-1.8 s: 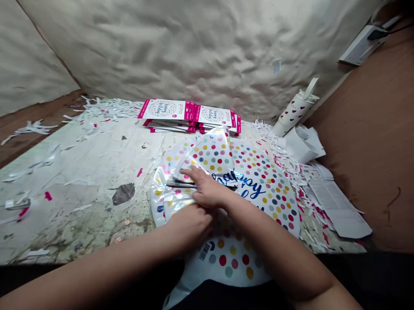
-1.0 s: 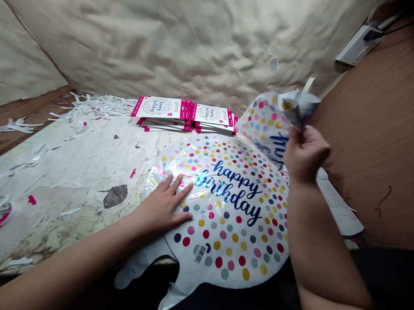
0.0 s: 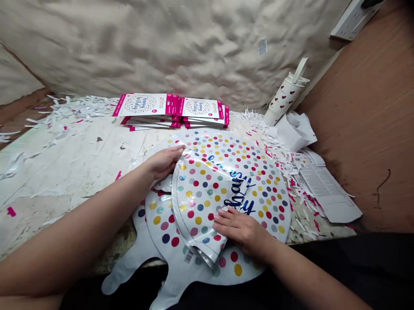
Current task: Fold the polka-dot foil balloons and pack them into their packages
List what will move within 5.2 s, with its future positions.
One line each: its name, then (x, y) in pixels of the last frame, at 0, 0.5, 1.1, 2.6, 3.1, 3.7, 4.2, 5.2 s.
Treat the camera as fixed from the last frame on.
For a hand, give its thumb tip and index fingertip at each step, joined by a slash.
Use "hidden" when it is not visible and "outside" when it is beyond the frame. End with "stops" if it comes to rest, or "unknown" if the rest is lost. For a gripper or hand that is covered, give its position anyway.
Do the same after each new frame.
polka-dot foil birthday balloon: (206, 202) (208, 210) (210, 211) (203, 188) (208, 189) (230, 230) (224, 188) (228, 187)
pink and white balloon package: (327, 193) (327, 193) (327, 193) (327, 193) (327, 193) (327, 193) (327, 193) (330, 182)
left hand: (186, 151)/(189, 149) (216, 191)/(216, 167) (217, 193)/(218, 170) (216, 232)/(218, 204) (214, 229)/(213, 199) (208, 235)/(228, 224) (216, 195)/(209, 197) (225, 211)/(226, 172)
right hand: (227, 233)/(212, 227) (246, 211)/(240, 188) (256, 187)/(242, 177) (240, 179)/(240, 188) (236, 207)/(230, 201) (247, 238)/(232, 234) (239, 176)/(238, 175) (338, 190)/(331, 188)

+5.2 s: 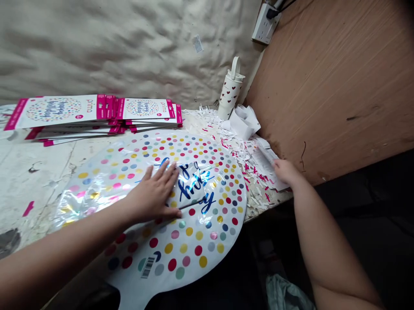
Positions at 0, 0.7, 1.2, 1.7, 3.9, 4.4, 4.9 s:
polka-dot foil birthday balloon: (184, 187) (180, 228) (201, 249) (219, 179) hidden hidden hidden
pink and white balloon package: (270, 161) (180, 174) (180, 174) hidden (183, 170) (174, 181) (185, 222)
left hand: (182, 211)/(181, 173) (151, 237)/(159, 219) (181, 224)/(194, 212) unknown
right hand: (276, 166)/(273, 166) (183, 219)/(182, 203) (207, 233)/(197, 197) (223, 176)/(224, 171) (199, 181)/(200, 169) (192, 185)/(196, 163) (182, 200)/(175, 204)

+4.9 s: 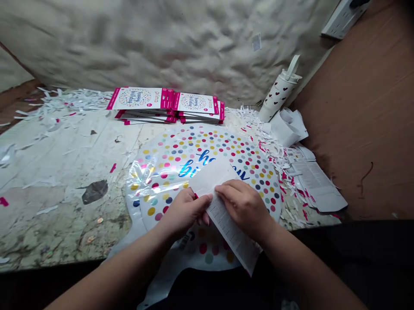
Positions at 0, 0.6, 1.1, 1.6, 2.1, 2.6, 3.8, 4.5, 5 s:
pink and white balloon package: (225, 211) (228, 220) (222, 195) (219, 184) (213, 190) (214, 186) (207, 179) (214, 88) (206, 98)
left hand: (214, 197)/(211, 210) (221, 200)/(217, 213) (209, 196)/(211, 203) (212, 198)/(214, 199) (193, 220)/(206, 214) (203, 205)/(201, 202) (194, 189)/(195, 189) (196, 109)/(206, 104) (214, 120)/(216, 113)
right hand: (226, 190)/(218, 192) (226, 199)/(222, 205) (259, 200)/(262, 180) (244, 194)/(252, 164) (235, 221)/(221, 212) (229, 215)/(222, 204) (237, 195)/(234, 198) (277, 167)/(279, 156) (252, 239)/(239, 223)

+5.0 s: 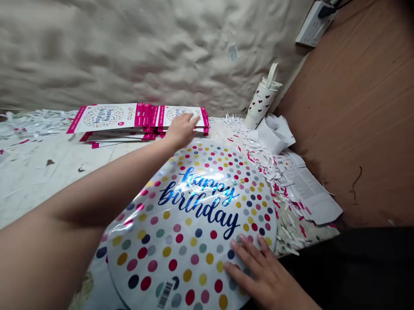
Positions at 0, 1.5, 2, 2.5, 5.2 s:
polka-dot foil birthday balloon: (197, 211) (199, 213) (198, 209) (203, 205) (201, 198)
pink and white balloon package: (182, 116) (206, 138) (179, 116) (107, 115) (107, 115)
left hand: (197, 136)/(199, 128) (180, 142)/(195, 133) (176, 124)/(181, 117) outside/(150, 243) unknown
right hand: (249, 282)/(232, 263) (215, 289)/(207, 281) (220, 285)/(208, 280) (235, 249)/(227, 258) (229, 244)/(223, 255)

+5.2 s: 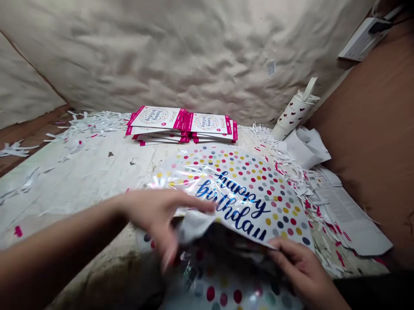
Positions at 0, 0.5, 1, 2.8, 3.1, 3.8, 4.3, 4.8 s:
polka-dot foil birthday balloon: (230, 202) (231, 220) (237, 187) (201, 180) (200, 179) (231, 185) (219, 243) (223, 241)
right hand: (269, 251)/(260, 261) (303, 274)/(284, 241) (299, 197)/(298, 205) (192, 222)/(177, 201) (184, 214)/(183, 201) (271, 226)/(254, 212) (257, 266)/(239, 259) (260, 271)/(244, 264)

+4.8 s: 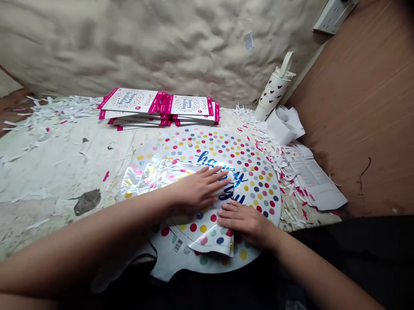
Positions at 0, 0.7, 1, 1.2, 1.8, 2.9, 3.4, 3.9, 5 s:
polka-dot foil birthday balloon: (201, 209) (198, 189) (198, 191) (196, 189) (214, 232) (214, 185) (215, 196) (260, 265) (251, 194)
pink and white balloon package: (317, 183) (317, 183) (317, 183) (317, 183) (317, 183) (317, 183) (332, 164) (212, 189) (203, 234)
left hand: (213, 197)/(226, 180) (197, 220)/(202, 195) (205, 237)/(204, 203) (204, 234)/(204, 202) (198, 229)/(218, 214) (197, 201)/(211, 192) (189, 207)/(216, 201) (188, 279)/(229, 286) (224, 204)/(225, 202)
right hand: (232, 228)/(218, 225) (232, 183)/(236, 191) (231, 196)/(229, 179) (232, 205)/(221, 194) (235, 225)/(227, 209) (265, 170)/(270, 151) (348, 182)/(342, 176) (254, 189)/(227, 203) (251, 192)/(246, 186)

